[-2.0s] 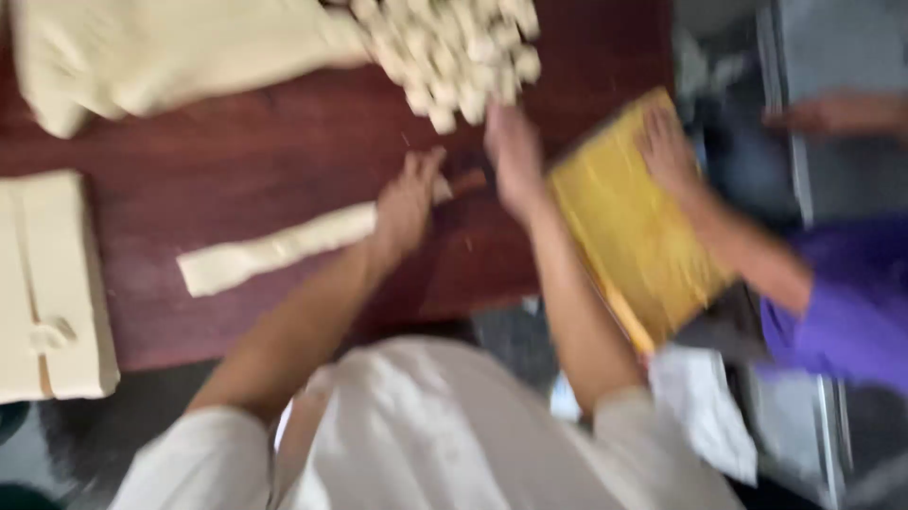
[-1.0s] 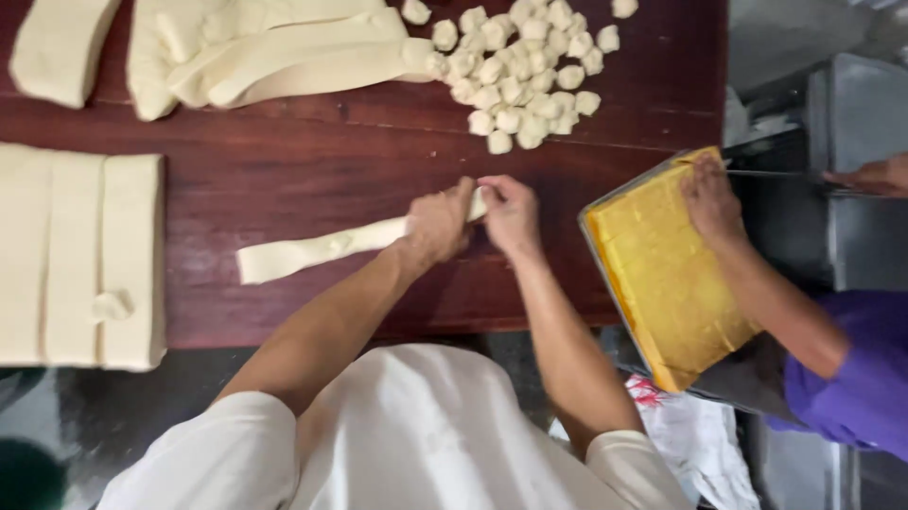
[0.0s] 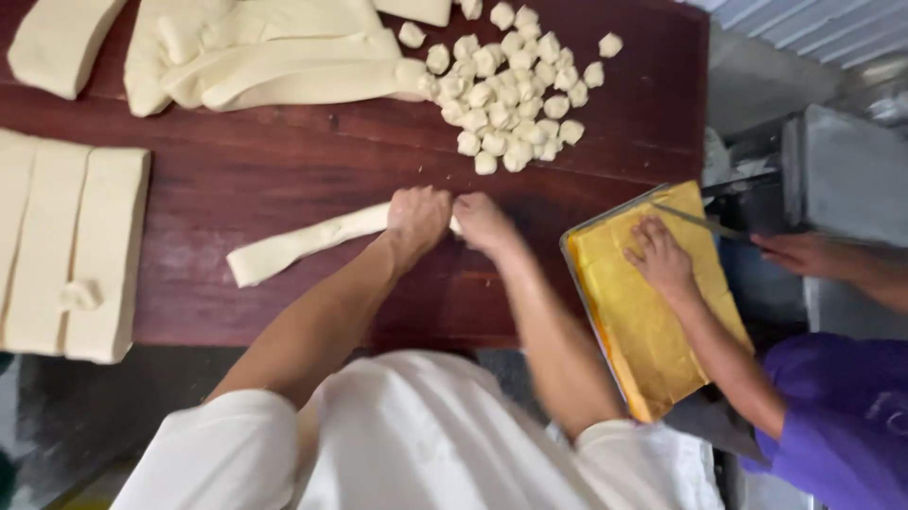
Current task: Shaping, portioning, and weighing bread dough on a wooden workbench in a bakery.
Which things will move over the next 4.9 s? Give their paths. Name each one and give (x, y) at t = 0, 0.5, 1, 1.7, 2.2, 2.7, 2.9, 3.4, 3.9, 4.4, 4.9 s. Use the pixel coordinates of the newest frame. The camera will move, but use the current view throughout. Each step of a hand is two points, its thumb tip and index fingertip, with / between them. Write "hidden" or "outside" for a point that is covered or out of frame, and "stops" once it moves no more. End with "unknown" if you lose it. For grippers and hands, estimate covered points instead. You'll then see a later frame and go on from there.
long dough strip: (333, 231) (353, 237) (356, 236) (340, 243) (355, 242) (361, 245) (362, 250) (385, 241) (361, 243) (384, 211) (401, 203)
left hand: (435, 207)/(436, 213) (433, 246)/(439, 210) (434, 214)/(446, 184) (432, 210)/(432, 189) (429, 223)/(436, 217) (428, 244)/(440, 185) (440, 244)/(443, 220) (437, 239)/(454, 178) (421, 246)/(427, 237) (409, 240)/(417, 204) (398, 211)/(411, 174)
right hand: (453, 207)/(451, 220) (465, 201)/(461, 194) (514, 102)/(511, 85) (499, 116)/(477, 140) (453, 199)/(450, 215) (447, 222)/(443, 211) (451, 205)/(452, 211) (483, 185)/(479, 163) (431, 238)/(430, 249) (399, 241)/(423, 200) (395, 234)/(411, 193)

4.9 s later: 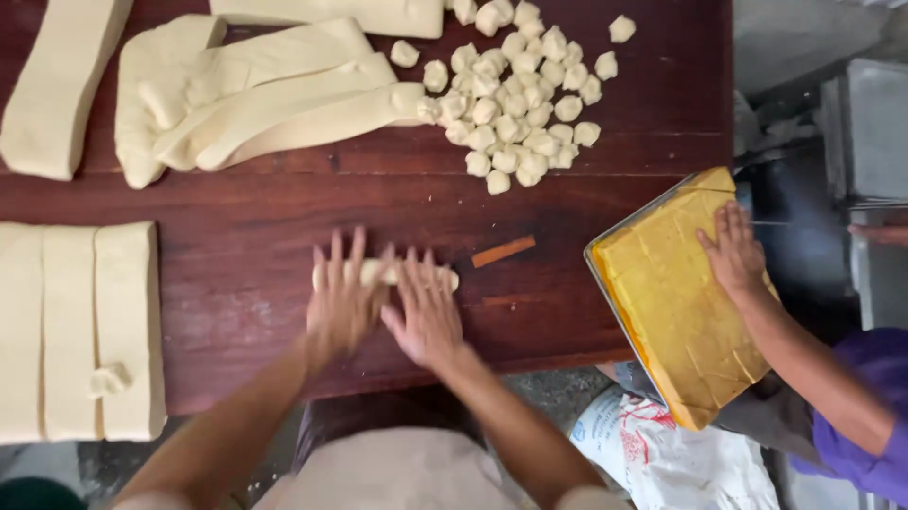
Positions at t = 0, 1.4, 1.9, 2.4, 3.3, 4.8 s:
long dough strip: (384, 275) (395, 284) (397, 273) (435, 269) hidden hidden
left hand: (382, 285)/(391, 246) (437, 265)/(458, 222) (445, 269)/(446, 268) (452, 299)/(452, 265) (456, 283)/(459, 272) (446, 295)/(466, 223)
right hand: (383, 306)/(395, 261) (532, 180)/(520, 150) (465, 269)/(462, 283) (472, 257)/(469, 245) (468, 264)/(470, 266) (465, 277)/(462, 261)

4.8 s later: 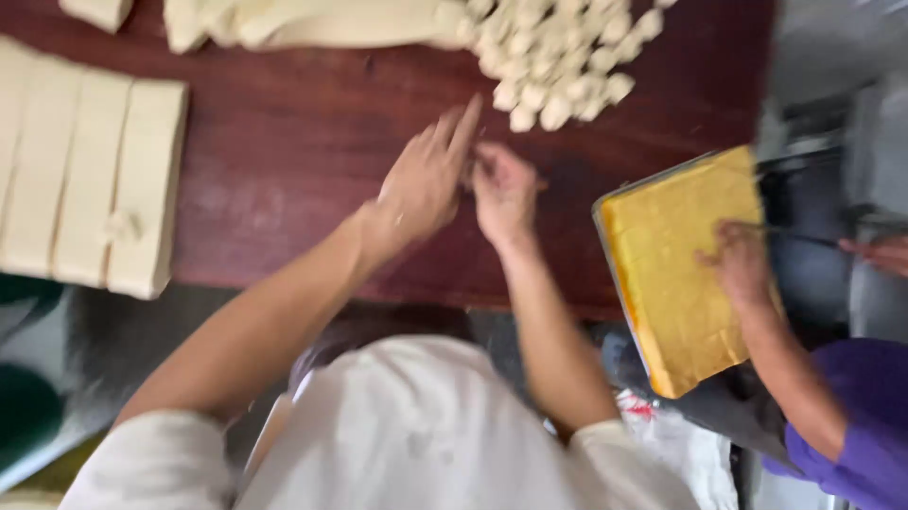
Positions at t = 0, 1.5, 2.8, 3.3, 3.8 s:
small dough scrap: (123, 225) outside outside outside (103, 182)
left hand: (442, 182)/(475, 95) (20, 249)/outside outside outside (152, 204)/(145, 121)
right hand: (464, 166)/(464, 149) (17, 174)/(84, 218) outside outside (299, 162)/(300, 128)

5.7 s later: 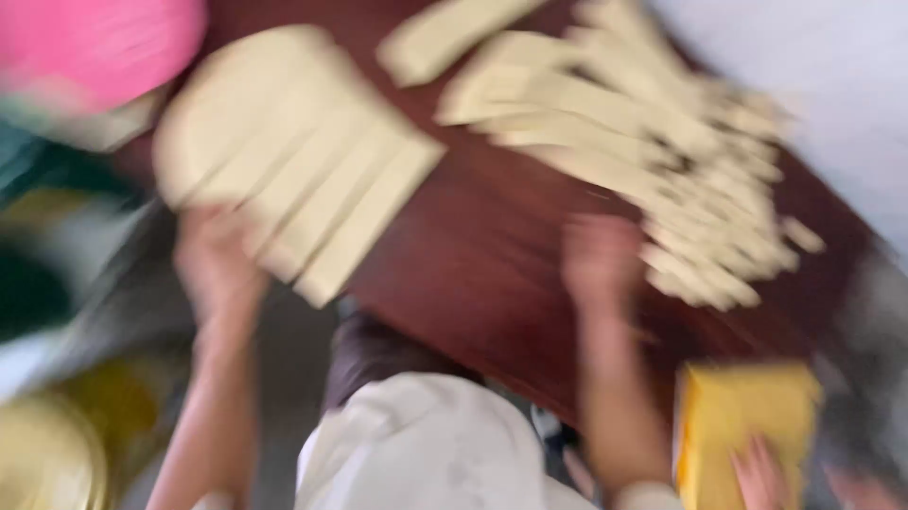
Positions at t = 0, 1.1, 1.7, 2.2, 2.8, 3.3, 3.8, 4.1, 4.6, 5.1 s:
long dough strip: (372, 221) (413, 217) (634, 316) (634, 316) (634, 316) (634, 316) (607, 341) (588, 334) stops
left hand: (244, 219)/(239, 208) (373, 229)/(363, 187) (715, 141)/(732, 145) (731, 111)/(731, 106) (734, 363)/(761, 353) (491, 247)/(483, 242) (572, 334)/(567, 320) (474, 360)/(472, 341) (295, 220)/(293, 208) (325, 182)/(319, 154)
right hand: (611, 233)/(605, 219) (458, 223)/(475, 198) (640, 365)/(657, 364) (616, 365)/(617, 366) (750, 338)/(745, 325) (678, 353)/(649, 361) (666, 394)/(662, 388) (694, 395)/(691, 386) (684, 349)/(683, 358) (757, 314)/(798, 306)

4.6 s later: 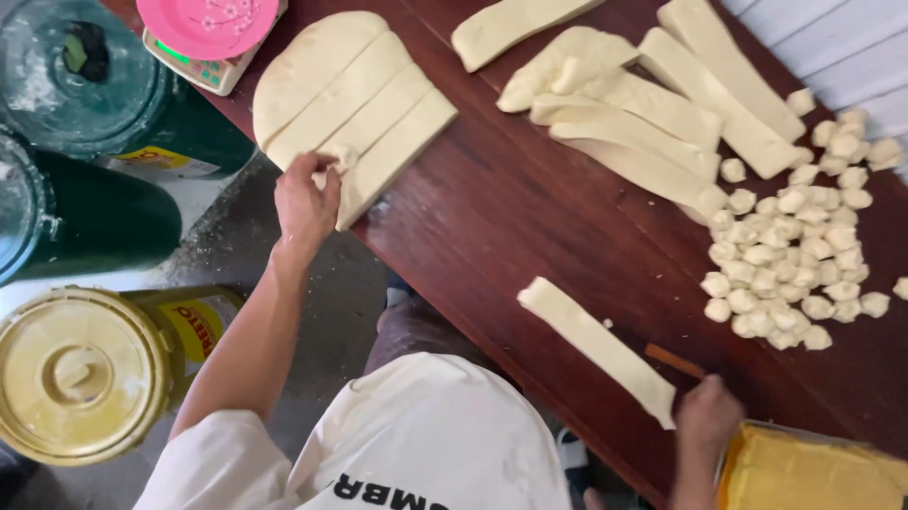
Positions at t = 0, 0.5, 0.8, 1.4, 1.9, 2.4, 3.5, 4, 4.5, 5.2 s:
long dough strip: (602, 350) (602, 350) (610, 343) (610, 310) (608, 309) (617, 311) (611, 338) (578, 308) (580, 310) (554, 286)
left hand: (332, 175)/(333, 164) (368, 151)/(367, 126) (577, 338)/(601, 299) (643, 322)/(665, 294) (669, 354)/(688, 318) (630, 305)/(642, 263) (659, 431)/(720, 410) (711, 395)/(706, 382) (657, 371)/(695, 357) (661, 365)/(673, 354)
right hand: (709, 385)/(707, 394) (790, 351)/(843, 351) (613, 373)/(665, 367) (651, 315)/(700, 306) (670, 349)/(724, 354) (676, 368)/(722, 370) (674, 429)/(700, 421) (710, 388)/(680, 384) (806, 427)/(766, 398) (784, 403)/(766, 386)

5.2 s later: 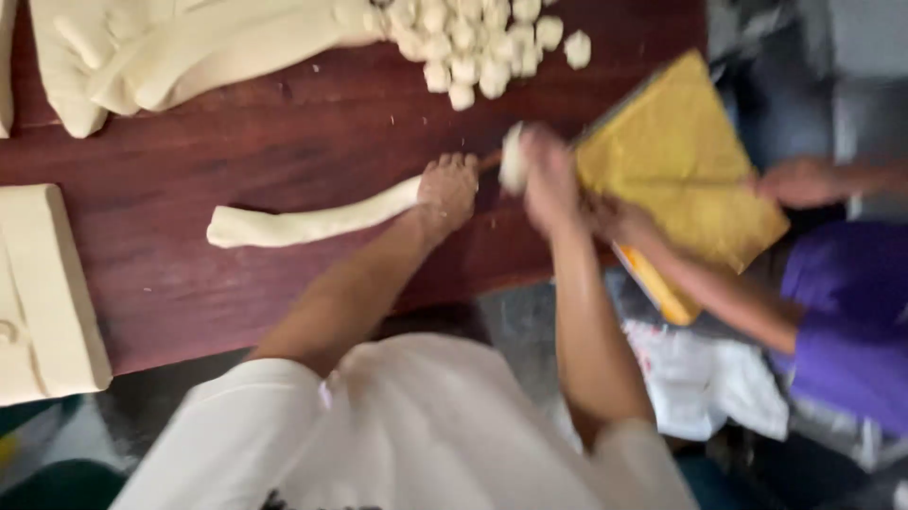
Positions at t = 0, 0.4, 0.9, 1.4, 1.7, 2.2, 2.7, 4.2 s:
long dough strip: (324, 224) (341, 222) (358, 210) (352, 214) (368, 212) (348, 216) (353, 220) (372, 217)
small dough ball: (512, 159) (568, 88) stops
left hand: (464, 189)/(465, 169) (486, 203)/(488, 181) (452, 222)/(482, 156) (473, 192)/(470, 197) (464, 213)/(480, 154) (475, 245)/(491, 157) (463, 195)/(463, 192) (453, 201)/(453, 195)
right hand: (523, 137)/(516, 131) (503, 172)/(504, 171) (484, 203)/(486, 178) (500, 203)/(492, 226) (479, 200)/(479, 183) (475, 192)/(465, 213) (481, 178)/(476, 189) (478, 179)/(468, 189)

